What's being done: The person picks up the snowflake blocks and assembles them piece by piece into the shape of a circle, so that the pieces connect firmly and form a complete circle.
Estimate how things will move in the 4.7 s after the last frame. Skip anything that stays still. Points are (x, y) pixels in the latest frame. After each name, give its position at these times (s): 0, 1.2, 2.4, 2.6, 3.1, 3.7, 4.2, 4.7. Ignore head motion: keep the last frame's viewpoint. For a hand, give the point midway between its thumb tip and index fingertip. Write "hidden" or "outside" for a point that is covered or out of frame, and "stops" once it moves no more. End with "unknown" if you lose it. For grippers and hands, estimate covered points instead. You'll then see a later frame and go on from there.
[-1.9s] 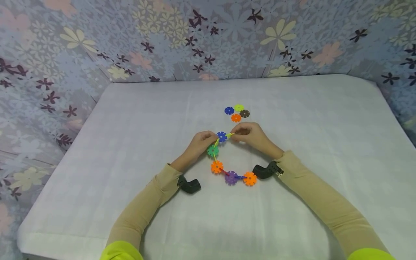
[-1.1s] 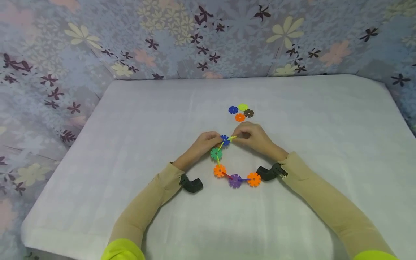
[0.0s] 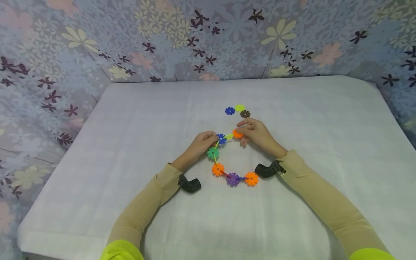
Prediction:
multicolored snowflake block chain: (218, 169) (224, 164) (227, 173) (230, 177) (233, 174) (232, 175) (233, 175) (234, 172)
brown snowflake block: (245, 113) (245, 113) (245, 113) (245, 113) (245, 113) (246, 114) (248, 123) (239, 128)
left hand: (223, 140) (225, 134) (230, 141) (231, 140) (235, 133) (234, 134) (234, 133) (233, 130)
right hand: (242, 128) (245, 123) (245, 133) (243, 135) (243, 128) (256, 117) (256, 119) (251, 124)

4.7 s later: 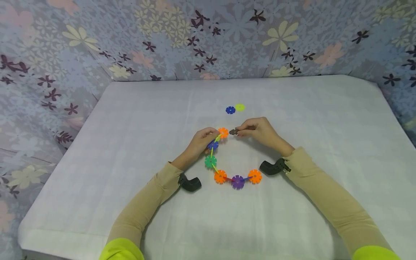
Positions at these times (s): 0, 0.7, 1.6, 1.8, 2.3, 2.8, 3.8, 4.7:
multicolored snowflake block chain: (220, 176) (220, 178) (219, 176) (219, 174) (219, 174) (226, 172) (239, 170) (242, 171)
brown snowflake block: (234, 131) (233, 134) (231, 131) (229, 129) (228, 129) (224, 125) (220, 128) (223, 133)
blue snowflake block: (230, 110) (230, 110) (230, 110) (230, 110) (233, 117) (244, 126) (243, 124) (231, 130)
right hand: (243, 132) (242, 134) (238, 129) (238, 123) (239, 123) (248, 125) (249, 121) (240, 126)

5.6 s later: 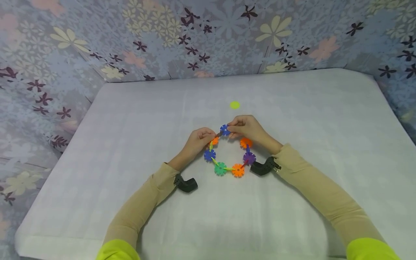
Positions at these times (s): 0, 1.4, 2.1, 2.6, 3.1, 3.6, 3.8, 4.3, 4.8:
blue snowflake block: (225, 130) (219, 131) (218, 130) (217, 131) (217, 131) (218, 131) (217, 132) (218, 133) (216, 130)
lime yellow snowflake block: (235, 105) (239, 110) (234, 128) (227, 130) stops
right hand: (233, 128) (242, 117) (240, 125) (236, 130) (236, 132) (236, 133) (236, 134) (234, 134) (253, 140)

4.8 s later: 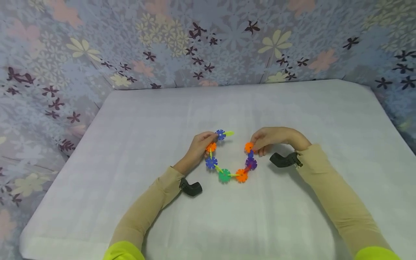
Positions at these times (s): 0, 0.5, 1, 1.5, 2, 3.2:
multicolored snowflake block chain: (242, 176) (243, 168) (243, 168) (242, 169) (240, 171) (228, 138)
orange snowflake block: (211, 147) (211, 148) (211, 149) (211, 149) (210, 150) (227, 110)
blue snowflake block: (220, 134) (221, 135) (222, 137) (221, 137) (221, 138) (241, 111)
lime yellow snowflake block: (229, 134) (229, 134) (230, 136) (229, 137) (228, 139) (246, 116)
left hand: (223, 136) (223, 137) (223, 138) (223, 138) (223, 139) (216, 130)
right hand: (256, 145) (251, 138) (247, 137) (244, 138) (243, 140) (255, 124)

